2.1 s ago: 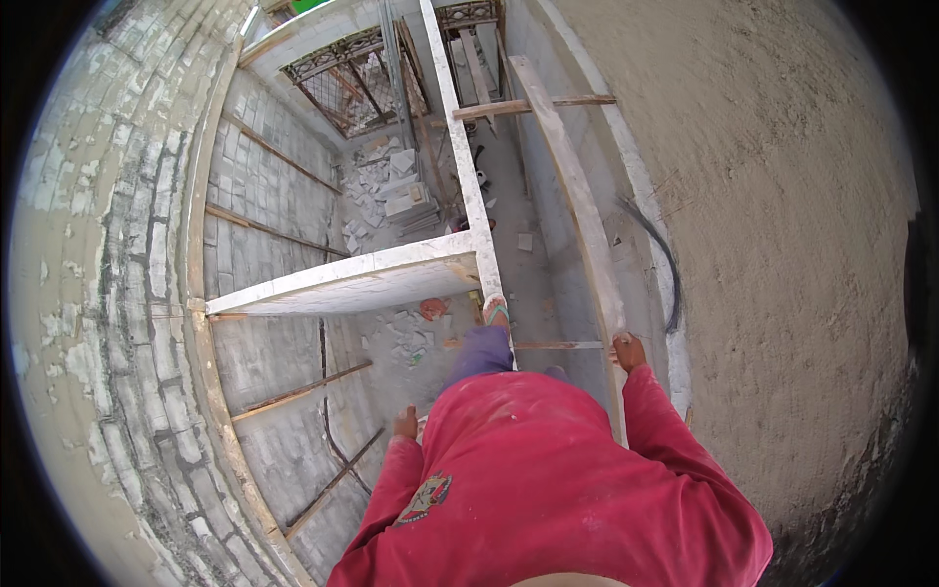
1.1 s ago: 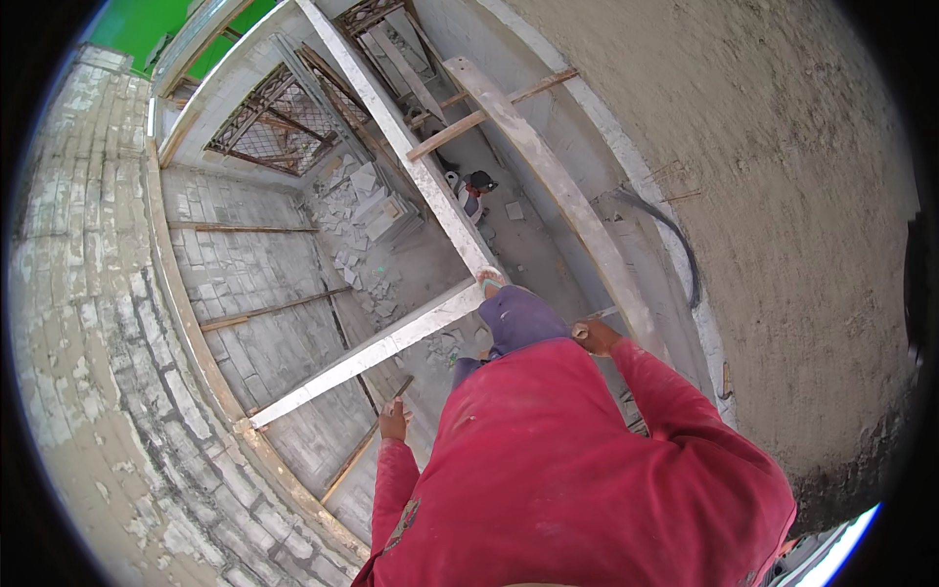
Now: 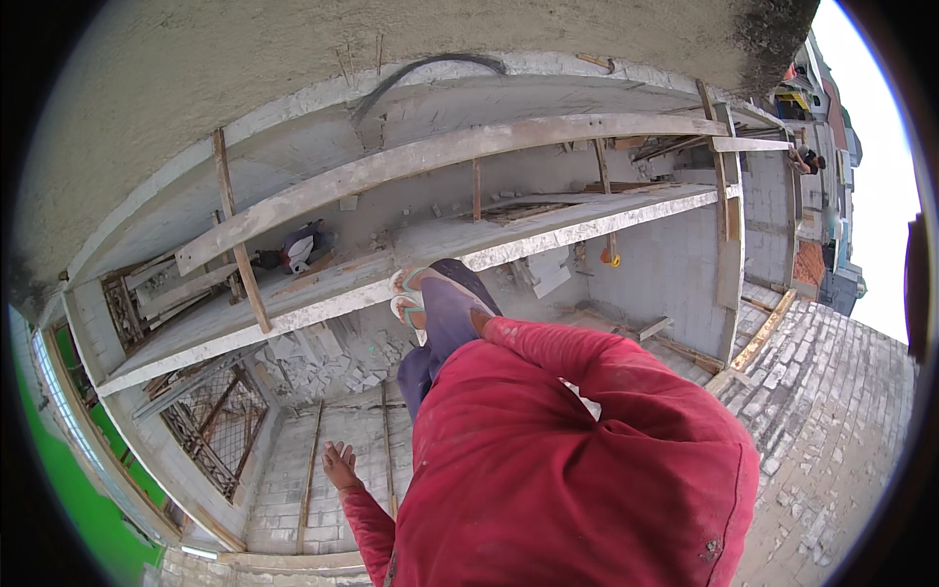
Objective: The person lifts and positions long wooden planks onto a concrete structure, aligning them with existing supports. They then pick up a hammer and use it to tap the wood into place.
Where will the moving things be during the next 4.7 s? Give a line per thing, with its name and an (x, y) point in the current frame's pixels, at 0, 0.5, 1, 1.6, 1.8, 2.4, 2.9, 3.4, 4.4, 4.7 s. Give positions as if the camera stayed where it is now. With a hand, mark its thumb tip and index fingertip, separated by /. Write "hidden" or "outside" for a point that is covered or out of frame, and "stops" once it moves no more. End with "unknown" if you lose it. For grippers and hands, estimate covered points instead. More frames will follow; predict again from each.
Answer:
left hand: (326, 445)/(331, 442) (339, 428)/(343, 426) (366, 423)/(367, 419) (354, 410)/(358, 406) (347, 404)/(351, 399) (313, 369)/(315, 365) (320, 335)/(321, 332) (344, 350)/(346, 347) (363, 359)/(368, 357) (372, 372)/(377, 370)
right hand: (456, 333)/(451, 320) (399, 320)/(393, 309) (411, 313)/(405, 303) (489, 303)/(486, 294) (483, 305)/(480, 296) (472, 286)/(470, 279) (494, 293)/(492, 287) (511, 271)/(507, 266) (518, 253)/(511, 250) (514, 246)/(508, 243)

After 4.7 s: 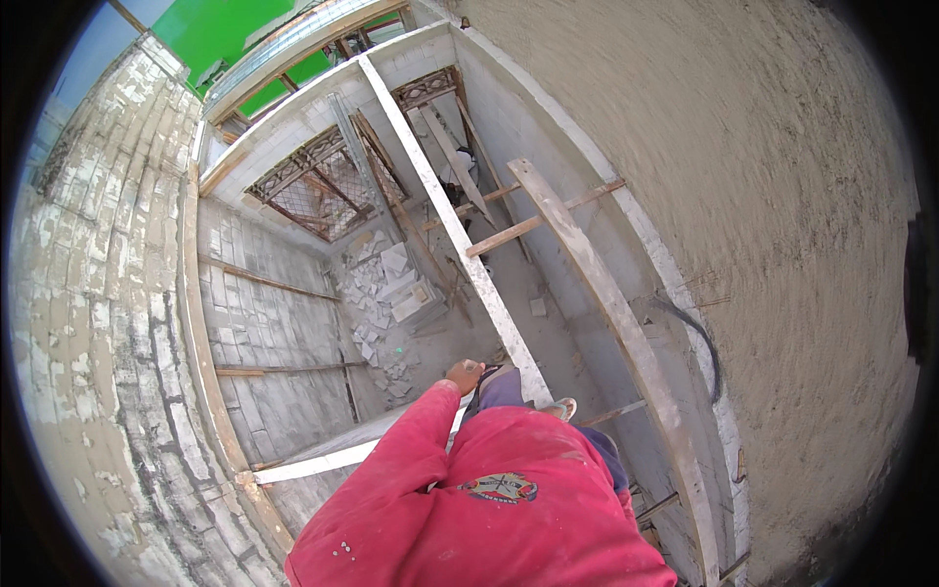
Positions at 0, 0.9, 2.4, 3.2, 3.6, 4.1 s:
left hand: (484, 365)/(478, 369) (465, 370)/(462, 376) (585, 358)/(597, 359) (572, 378)/(578, 384) (587, 391)/(584, 400) (550, 341)/(554, 338)
right hand: (618, 459)/(617, 453) (620, 479)/(617, 473) (588, 390)/(577, 381) (601, 386)/(592, 378) (596, 375)/(580, 371) (594, 382)/(602, 369)

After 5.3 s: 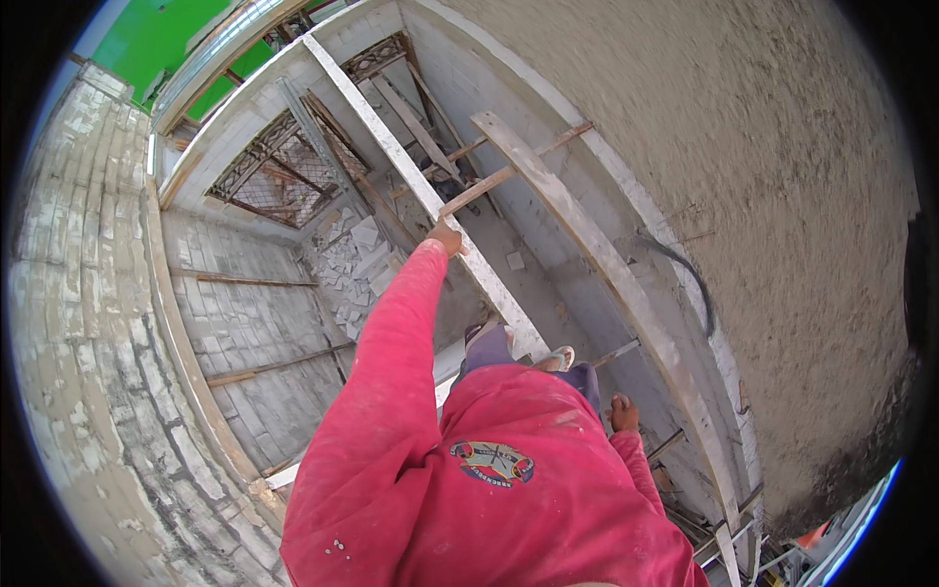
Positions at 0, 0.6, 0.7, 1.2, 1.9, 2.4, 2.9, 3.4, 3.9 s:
left hand: (454, 234)/(440, 219) (457, 224)/(439, 201) (456, 222)/(438, 200) (450, 223)/(434, 200) (490, 299)/(494, 290) (525, 333)/(524, 338) (498, 325)/(499, 332) (453, 321)/(454, 326) (468, 322)/(472, 329)
right hand: (615, 396)/(615, 397) (608, 399)/(606, 399) (607, 400)/(606, 400) (608, 398)/(607, 397) (600, 392)/(599, 390) (599, 390)/(596, 391) (592, 393)/(590, 393) (593, 393)/(593, 393) (591, 408)/(591, 408)

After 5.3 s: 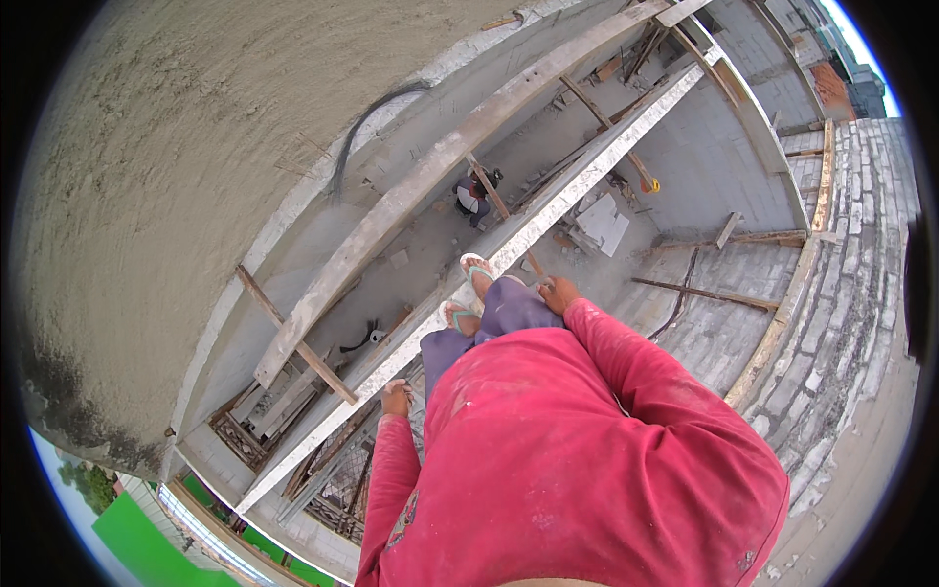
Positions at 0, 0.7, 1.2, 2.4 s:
left hand: (396, 382)/(402, 380) (376, 349)/(382, 347) (394, 339)/(398, 344) outside/(229, 3)
right hand: (537, 286)/(540, 284) (563, 311)/(565, 309) (571, 281)/(574, 279) (661, 143)/(659, 143)

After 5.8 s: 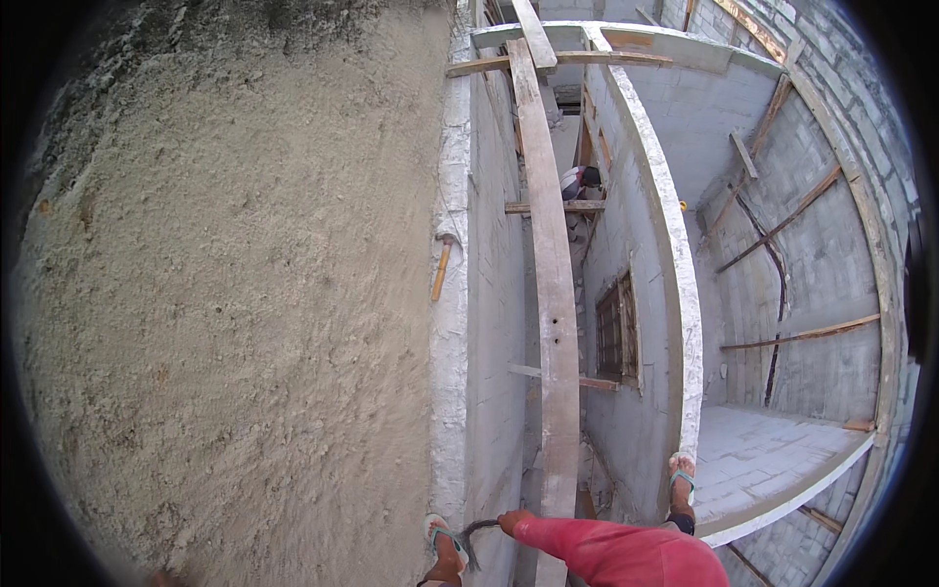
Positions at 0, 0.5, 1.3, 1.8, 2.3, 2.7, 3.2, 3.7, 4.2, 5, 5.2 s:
bundle of dark tie wire: (491, 524) (579, 511) hidden hidden outside hidden outside (786, 586) (775, 557) (710, 548) (714, 537)
left hand: (172, 580)/(153, 568) (197, 563)/(180, 550) (209, 536)/(189, 530) (338, 387)/(477, 346) (519, 434)/(527, 434) (683, 489)/(672, 486) (710, 450)/(689, 461) (756, 477)/(734, 456) (757, 459)/(730, 468) (720, 469)/(697, 475) (723, 457)/(700, 475)
right hand: (505, 524)/(504, 524) (570, 503)/(571, 497) (699, 511)/(700, 495) (683, 571)/(699, 552) (646, 540)/(662, 502) (670, 528)/(673, 502) (714, 519)/(711, 500) (736, 512)/(729, 499) (742, 515)/(741, 500) (725, 519)/(706, 509) (732, 522)/(708, 510)

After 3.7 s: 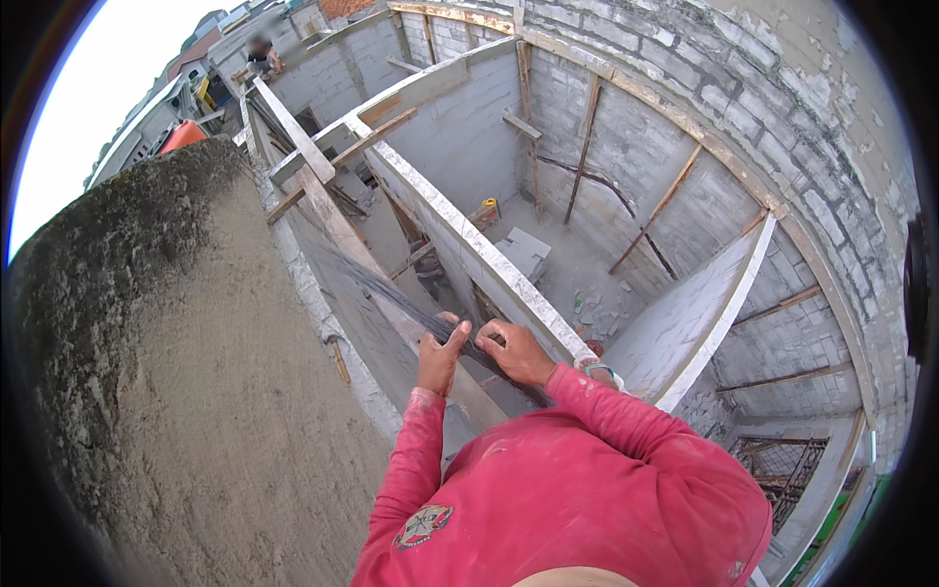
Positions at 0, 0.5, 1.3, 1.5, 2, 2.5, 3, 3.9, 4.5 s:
bundle of dark tie wire: (448, 335) (442, 327) (438, 345) (434, 340) (440, 343) (431, 346) (484, 316) (447, 370) (429, 365)
left hand: (462, 321)/(457, 322) (462, 315)/(467, 328) (453, 330)/(456, 342) (447, 325)/(455, 340) (465, 333)/(468, 341) (450, 333)/(457, 343) (441, 365)/(441, 372) (404, 438)/(410, 440) (375, 424)/(379, 423)
right hand: (481, 340)/(483, 340) (488, 340)/(489, 336) (477, 346)/(480, 352) (475, 344)/(479, 351) (481, 345)/(482, 353) (465, 366)/(469, 338) (468, 316)/(473, 313) (437, 373)/(447, 371) (371, 366)/(378, 366)

